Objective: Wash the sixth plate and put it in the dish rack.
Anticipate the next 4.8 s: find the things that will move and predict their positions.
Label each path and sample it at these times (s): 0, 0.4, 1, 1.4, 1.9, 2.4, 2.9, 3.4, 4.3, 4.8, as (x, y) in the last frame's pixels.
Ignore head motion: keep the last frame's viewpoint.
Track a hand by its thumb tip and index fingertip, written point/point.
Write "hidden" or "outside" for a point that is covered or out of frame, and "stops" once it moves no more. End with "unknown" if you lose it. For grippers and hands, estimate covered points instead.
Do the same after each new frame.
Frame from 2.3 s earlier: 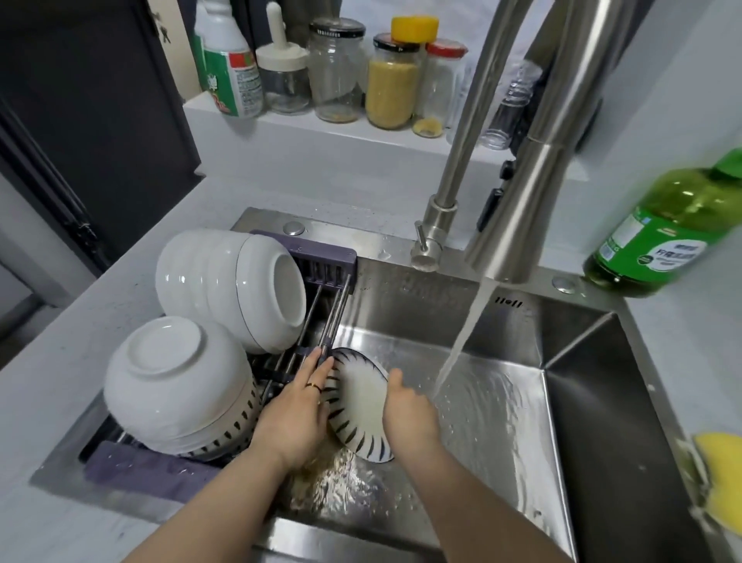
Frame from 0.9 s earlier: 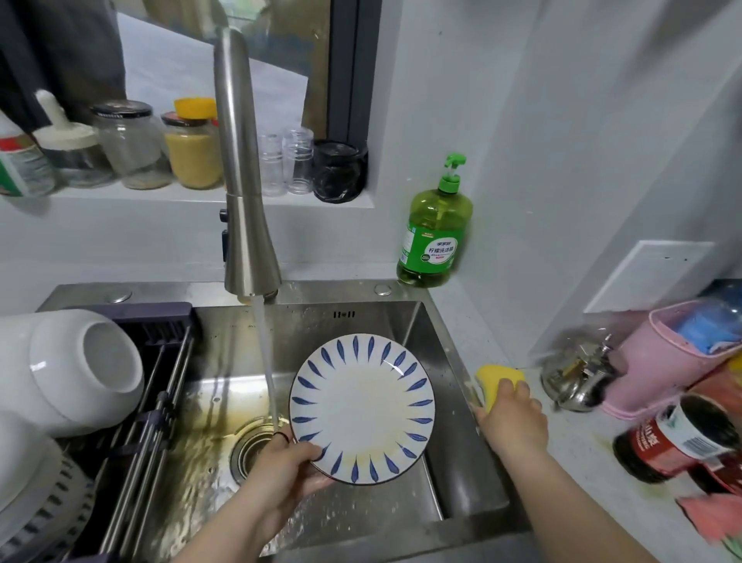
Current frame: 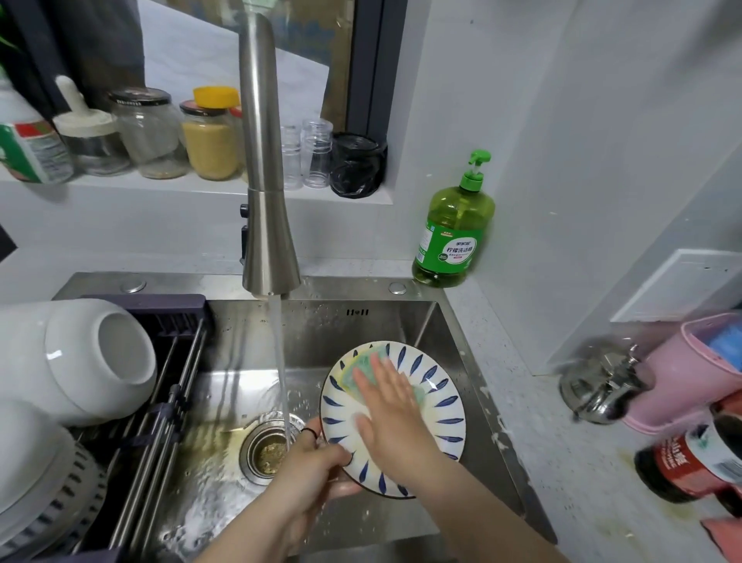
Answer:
white plate with blue petal pattern: (393, 418) (389, 413) (371, 385) (373, 381) (374, 385) (392, 403) (377, 403) (404, 396) (383, 436) (372, 433)
yellow and green sponge: (373, 378) (351, 383) (389, 373) (356, 405) (380, 393) (405, 365) (414, 374) (462, 391) (361, 362) (333, 383)
left hand: (348, 462)/(355, 428) (344, 458)/(354, 434) (337, 435)/(343, 403) (336, 430)/(341, 401) (334, 430)/(340, 398) (349, 447)/(359, 409) (372, 431)/(374, 377) (362, 412)/(346, 396) (380, 447)/(375, 406) (370, 441)/(368, 435)
right hand: (351, 400)/(350, 352) (364, 396)/(333, 361) (399, 389)/(371, 350) (374, 426)/(346, 386) (395, 409)/(365, 374) (414, 386)/(391, 349) (360, 365)/(407, 363) (425, 372)/(435, 349) (356, 376)/(337, 350) (333, 407)/(312, 390)

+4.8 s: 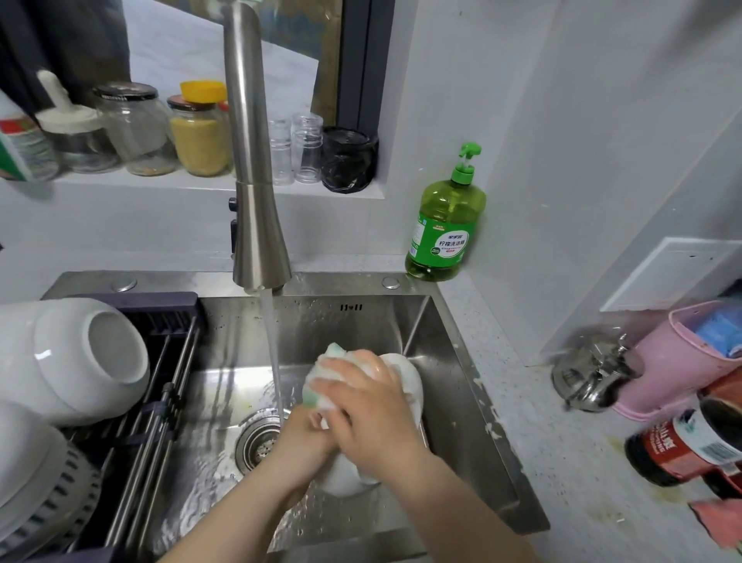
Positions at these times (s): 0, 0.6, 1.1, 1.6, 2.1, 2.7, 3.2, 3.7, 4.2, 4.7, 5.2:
white plate with blue petal pattern: (366, 425) (371, 395) (376, 381) (383, 375) (390, 403) (385, 409) (380, 361) (396, 389) (399, 412) (366, 409) (349, 417)
yellow and green sponge: (327, 376) (389, 345) (377, 383) (380, 412) (370, 367) (399, 317) (391, 419) (450, 449) (483, 412) (377, 429) (412, 399)
left hand: (364, 433)/(362, 426) (368, 398)/(362, 373) (353, 371)/(362, 366) (352, 362)/(376, 371) (377, 398)/(368, 377) (362, 420)/(367, 384) (377, 400)/(370, 393) (404, 455)/(407, 444) (333, 373)/(363, 383) (308, 369)/(338, 385) (289, 379)/(324, 384)
right hand: (327, 400)/(306, 384) (388, 366)/(382, 325) (370, 407)/(364, 371) (383, 429)/(363, 402) (373, 396)/(355, 359) (412, 316)/(392, 303) (400, 392)/(394, 379) (442, 416)/(428, 394) (492, 378)/(471, 383) (375, 433)/(363, 413) (417, 377)/(406, 374)

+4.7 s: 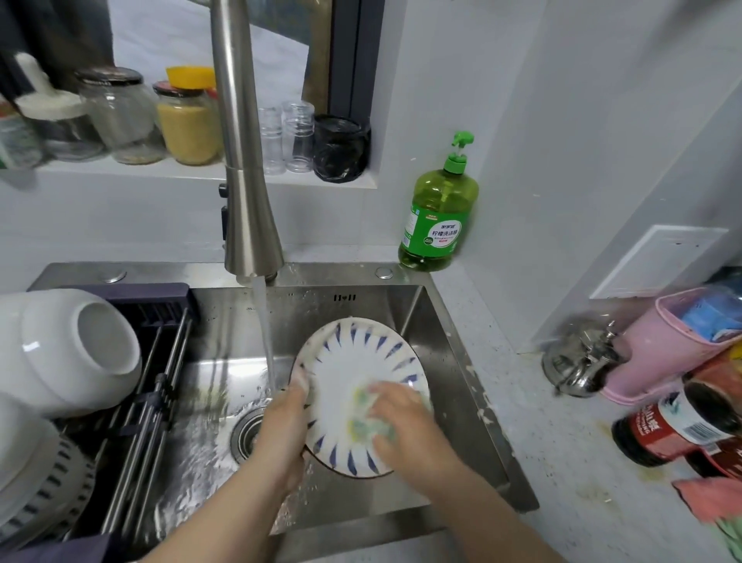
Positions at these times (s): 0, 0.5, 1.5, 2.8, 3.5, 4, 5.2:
white plate with blue petal pattern: (359, 396) (343, 404) (339, 416) (265, 366) (264, 372) (255, 378) (254, 388)
yellow and green sponge: (371, 416) (405, 386) (503, 389) stops
left hand: (302, 358)/(332, 373) (282, 368)/(318, 373) (278, 385)/(308, 384) (261, 424)/(270, 405) (262, 425)/(270, 409) (241, 434)/(250, 420) (233, 428)/(244, 410)
right hand: (369, 420)/(357, 401) (410, 364)/(399, 362) (375, 423)/(377, 440) (296, 409)/(285, 401) (296, 399)/(287, 400) (293, 411)/(286, 419) (302, 401)/(294, 389)

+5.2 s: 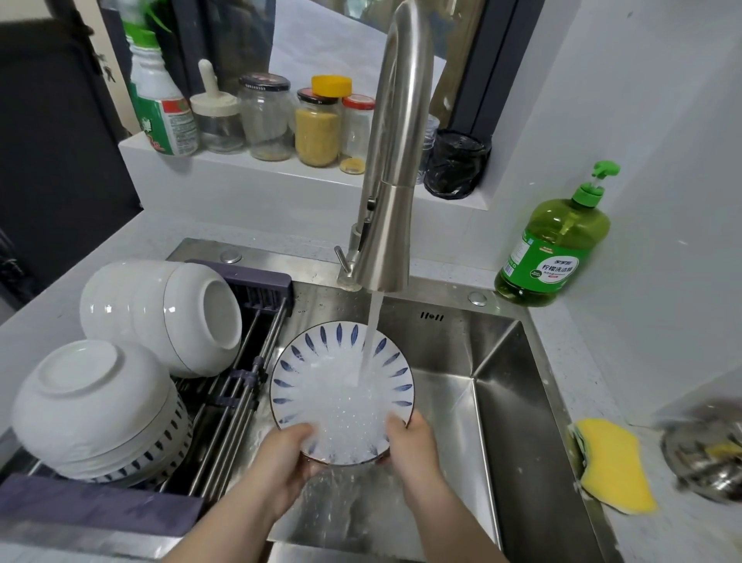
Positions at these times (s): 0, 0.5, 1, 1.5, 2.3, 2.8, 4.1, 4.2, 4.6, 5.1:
white plate with blue petal pattern: (342, 394) (361, 423) (358, 404) (366, 407) (346, 396) (365, 402) (350, 377) (351, 377) (350, 377) (365, 420)
left hand: (318, 429)/(331, 414) (313, 407)/(341, 418) (321, 404)/(350, 415) (319, 395)/(349, 402) (309, 387)/(328, 397) (324, 379)/(307, 380) (310, 350)/(318, 350) (314, 350)/(323, 352) (321, 351)/(331, 358) (321, 376)/(329, 383)
right hand: (385, 419)/(377, 404) (321, 426)/(322, 387) (315, 413)/(318, 365) (314, 409)/(311, 362) (376, 448)/(361, 420) (395, 424)/(389, 404) (405, 339)/(404, 334) (404, 367)/(416, 350) (319, 411)/(318, 365) (362, 319)/(361, 338)

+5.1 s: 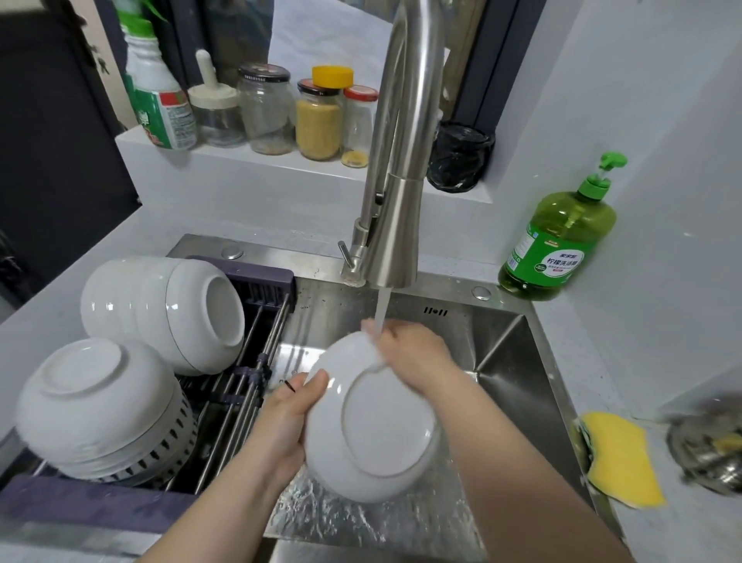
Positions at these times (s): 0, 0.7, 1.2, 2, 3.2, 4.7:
white plate with blue petal pattern: (372, 417) (382, 406) (384, 399) (351, 386) (334, 393) (344, 409)
left hand: (328, 373)/(336, 380) (417, 327)/(418, 310) (333, 341)/(353, 363) (328, 385)/(342, 378) (338, 395)/(326, 386) (282, 404)/(298, 381)
right hand: (368, 316)/(367, 334) (433, 327)/(416, 357) (446, 333)/(442, 374) (319, 430)/(337, 367) (397, 408)/(400, 393) (396, 413)/(389, 401)

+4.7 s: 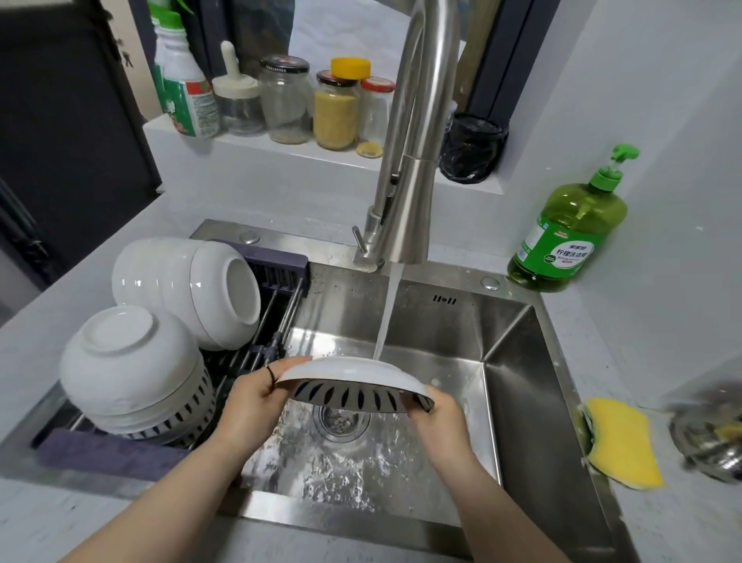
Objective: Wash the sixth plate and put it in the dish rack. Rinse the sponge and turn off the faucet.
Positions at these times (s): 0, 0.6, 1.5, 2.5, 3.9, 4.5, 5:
white plate with blue petal pattern: (354, 384) (309, 340) (237, 254) (229, 290) (227, 298) stops
yellow and green sponge: (621, 442) (621, 442) (621, 442) hidden (553, 396) (352, 362) hidden
left hand: (296, 376)/(311, 355) (268, 330)/(257, 304) (229, 233)/(216, 225) (222, 295)/(233, 250) (294, 385)/(285, 347) (354, 356)/(348, 322) (380, 359)/(373, 373)
right hand: (403, 390)/(396, 380) (363, 346)/(358, 320) (206, 280)/(246, 255) (197, 312)/(229, 291) (550, 419)/(585, 391) (351, 380)/(357, 328) (368, 354)/(370, 365)

